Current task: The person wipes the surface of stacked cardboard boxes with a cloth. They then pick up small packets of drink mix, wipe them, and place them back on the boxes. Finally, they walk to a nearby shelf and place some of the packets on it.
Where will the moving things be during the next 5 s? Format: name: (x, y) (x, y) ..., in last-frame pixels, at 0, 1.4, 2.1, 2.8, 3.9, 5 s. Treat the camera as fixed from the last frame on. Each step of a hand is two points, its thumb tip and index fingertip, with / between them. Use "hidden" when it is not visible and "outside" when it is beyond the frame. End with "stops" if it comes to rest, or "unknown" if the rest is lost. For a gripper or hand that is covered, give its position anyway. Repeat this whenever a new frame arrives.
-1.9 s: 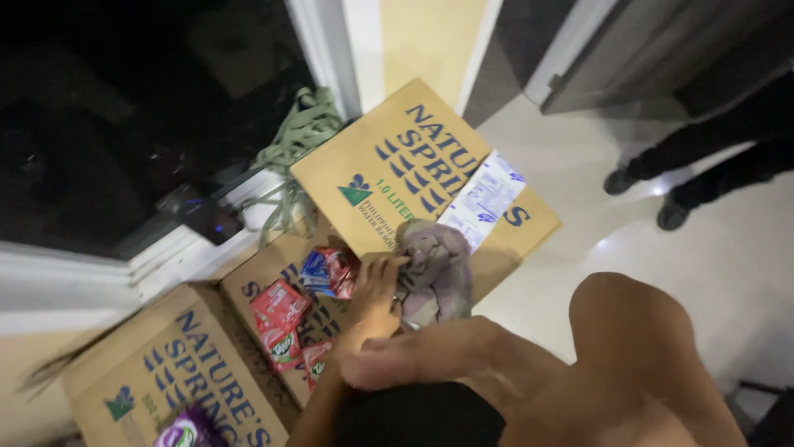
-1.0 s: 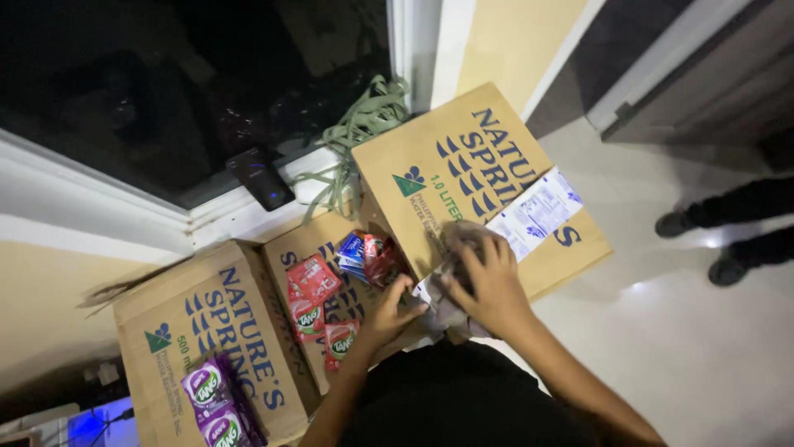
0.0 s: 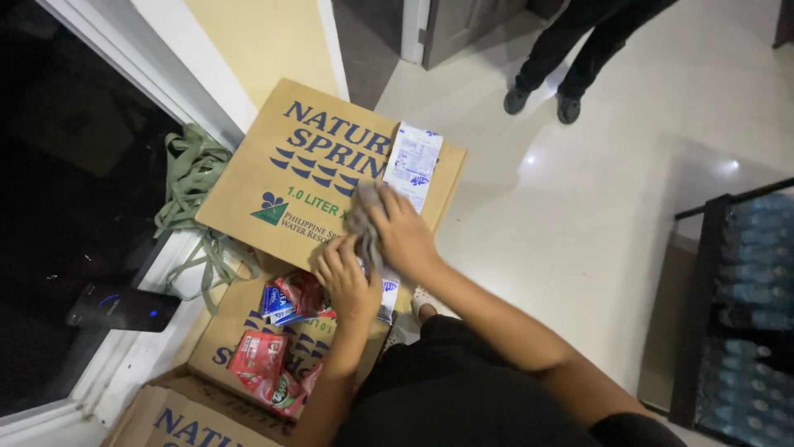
gray-purple cloth: (367, 223) (377, 254) (359, 234) (356, 289) (309, 234) (309, 234)
strip of blue Nestea sachets with white backs: (407, 186) (401, 200) (384, 196) (386, 210) (382, 207) (419, 240)
left hand: (375, 261)/(352, 235) (370, 309)/(345, 295) (356, 281)/(331, 270) (353, 293)/(332, 287) (355, 306)/(364, 286) (390, 298)/(383, 292)
right hand: (373, 228)/(368, 192) (395, 263)/(379, 223) (363, 253)/(354, 219) (367, 301)/(353, 273) (394, 280)/(369, 241) (436, 293)/(432, 287)

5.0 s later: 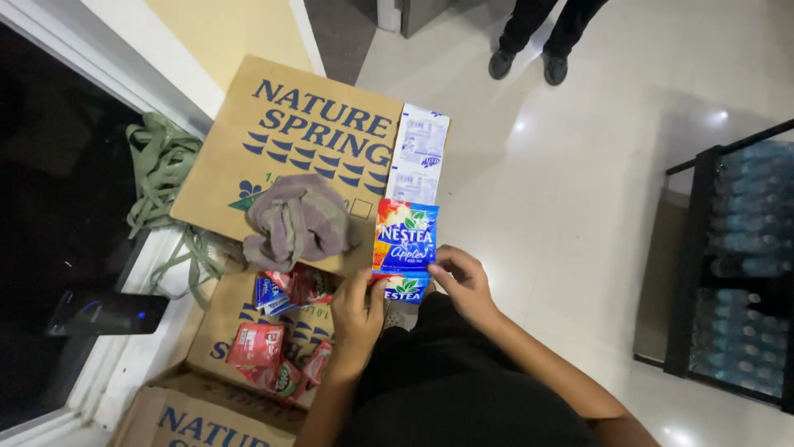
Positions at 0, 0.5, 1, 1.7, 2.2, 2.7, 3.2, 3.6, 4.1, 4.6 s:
strip of blue Nestea sachets with white backs: (409, 217) (407, 202) (410, 191) (429, 186) (426, 176) (390, 249) (402, 234) (391, 202) (417, 217) (455, 269)
left hand: (385, 280)/(377, 274) (380, 245)/(372, 236) (399, 220)/(371, 197) (407, 196)/(399, 188) (383, 207)/(378, 201) (361, 294)/(349, 282) (392, 260)/(360, 224) (389, 223)/(361, 197) (417, 248)/(383, 219) (428, 277)/(426, 252)
right hand: (432, 270)/(427, 264) (422, 237)/(419, 235) (430, 207)/(439, 196) (445, 191)/(453, 179) (447, 210)/(456, 193) (398, 308)/(416, 281) (418, 240)/(418, 225) (406, 200)/(412, 176) (432, 216)/(431, 208) (467, 279)/(470, 254)

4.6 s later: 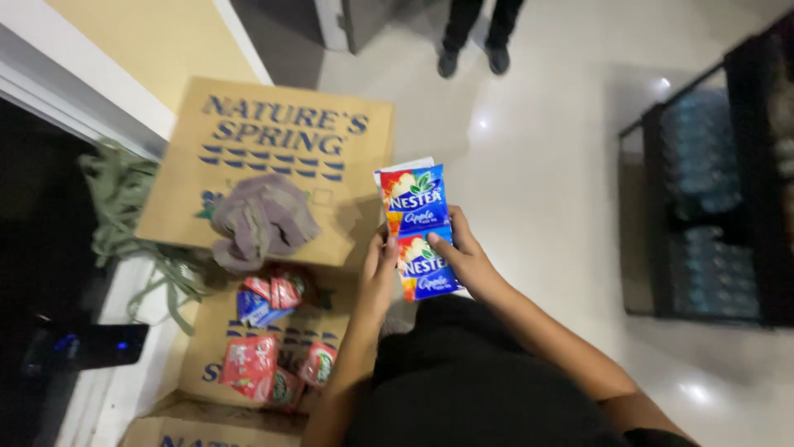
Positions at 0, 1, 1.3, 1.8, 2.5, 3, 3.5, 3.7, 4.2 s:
strip of blue Nestea sachets with white backs: (418, 231) (523, 245) (539, 246) (482, 283) (646, 216) (532, 237) (450, 283) (405, 302) (328, 371)
left hand: (395, 243)/(391, 224) (506, 265)/(492, 255) (503, 279)/(496, 275) (460, 317)/(455, 311) (511, 225)/(512, 222) (488, 231)/(476, 218) (439, 273)/(416, 261) (384, 294)/(366, 286) (305, 371)/(272, 386)
right hand: (429, 234)/(429, 213) (544, 239)/(538, 238) (558, 236)/(547, 234) (497, 273)/(480, 271) (633, 211)/(622, 191) (544, 230)/(529, 221) (459, 269)/(454, 257) (412, 293)/(407, 271) (320, 366)/(309, 347)

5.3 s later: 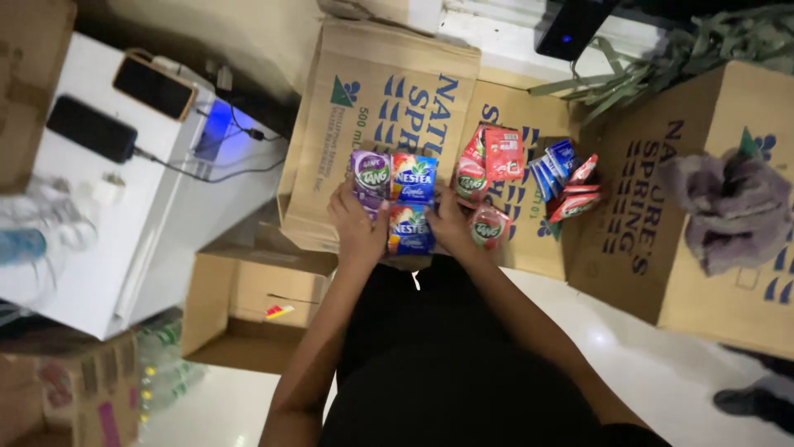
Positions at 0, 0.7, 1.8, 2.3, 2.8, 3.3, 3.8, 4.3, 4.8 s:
strip of red Tang sachets: (486, 180) (486, 180) (489, 186) (514, 217) (557, 249) (700, 336) (741, 318) (753, 316) (726, 298)
left hand: (384, 202)/(349, 176) (378, 195)/(354, 159) (462, 227)/(465, 207) (513, 287)/(534, 251) (567, 302)/(570, 268) (723, 333)/(722, 310) outside outside (744, 323)/(767, 308)
right hand: (425, 204)/(436, 178) (423, 216)/(445, 185) (472, 263)/(477, 239) (542, 239)/(517, 230) (603, 316)/(613, 307) outside outside outside outside

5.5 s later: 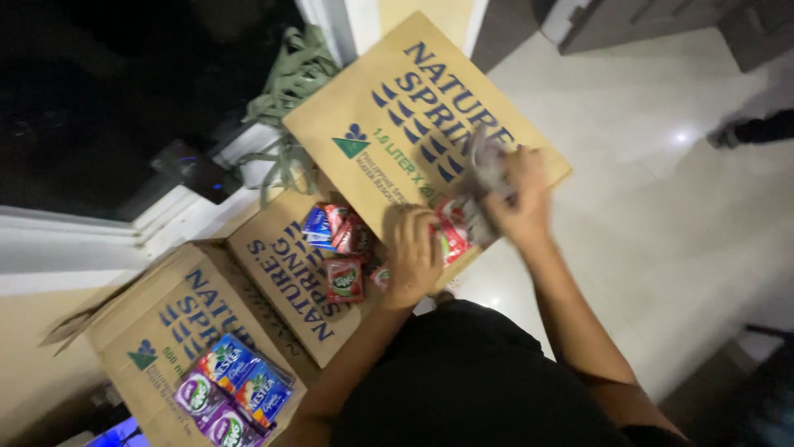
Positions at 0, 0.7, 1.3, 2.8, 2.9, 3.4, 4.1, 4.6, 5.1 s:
gray-purple cloth: (486, 180) (434, 245) (477, 169) (468, 198) (427, 222) (433, 216) (419, 211) (467, 166) (445, 216)
strip of red Tang sachets: (449, 233) (461, 217) (429, 241) (429, 212) (452, 197) (456, 198) (454, 201) (431, 222) (457, 211)
left hand: (441, 237)/(439, 223) (433, 251)/(419, 219) (413, 251)/(386, 242) (420, 227)/(399, 218) (418, 227)/(408, 208) (402, 230)/(392, 218) (398, 235)/(389, 221) (397, 256)/(373, 239) (417, 242)/(413, 217)
right hand: (483, 198)/(487, 167) (443, 238)/(436, 210) (489, 167)/(476, 139) (462, 177)/(465, 169) (438, 203)/(435, 192) (440, 204)/(439, 193) (425, 213)/(423, 200) (470, 163)/(470, 153) (449, 206)/(442, 189)

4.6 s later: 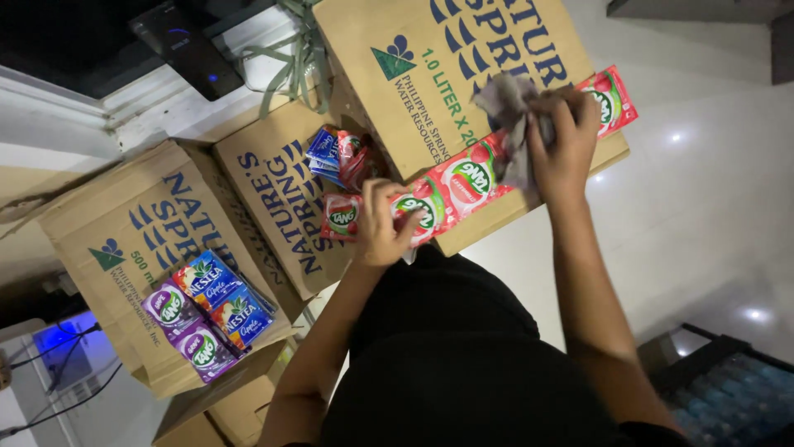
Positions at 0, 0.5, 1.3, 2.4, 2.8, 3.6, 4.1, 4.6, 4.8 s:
gray-purple cloth: (515, 124) (478, 173) (510, 151) (447, 223) (476, 213) (483, 173) (442, 221) (473, 268) (473, 211)
strip of red Tang sachets: (469, 180) (502, 175) (484, 184) (492, 188) (486, 182) (509, 175) (509, 181) (516, 183) (527, 176)
left hand: (421, 209)/(399, 185) (447, 199)/(451, 170) (442, 210)/(438, 190) (415, 227)/(418, 199) (416, 212)/(404, 192) (438, 194)/(440, 175) (428, 192)/(428, 178) (442, 206)/(445, 196) (428, 203)/(431, 182)
right hand: (531, 122)/(537, 110) (494, 167)/(493, 146) (511, 165)/(514, 144) (441, 232)/(470, 203) (476, 214)/(500, 189) (493, 178)/(512, 153) (437, 246)/(453, 221) (469, 251)/(469, 229) (459, 209)/(482, 181)

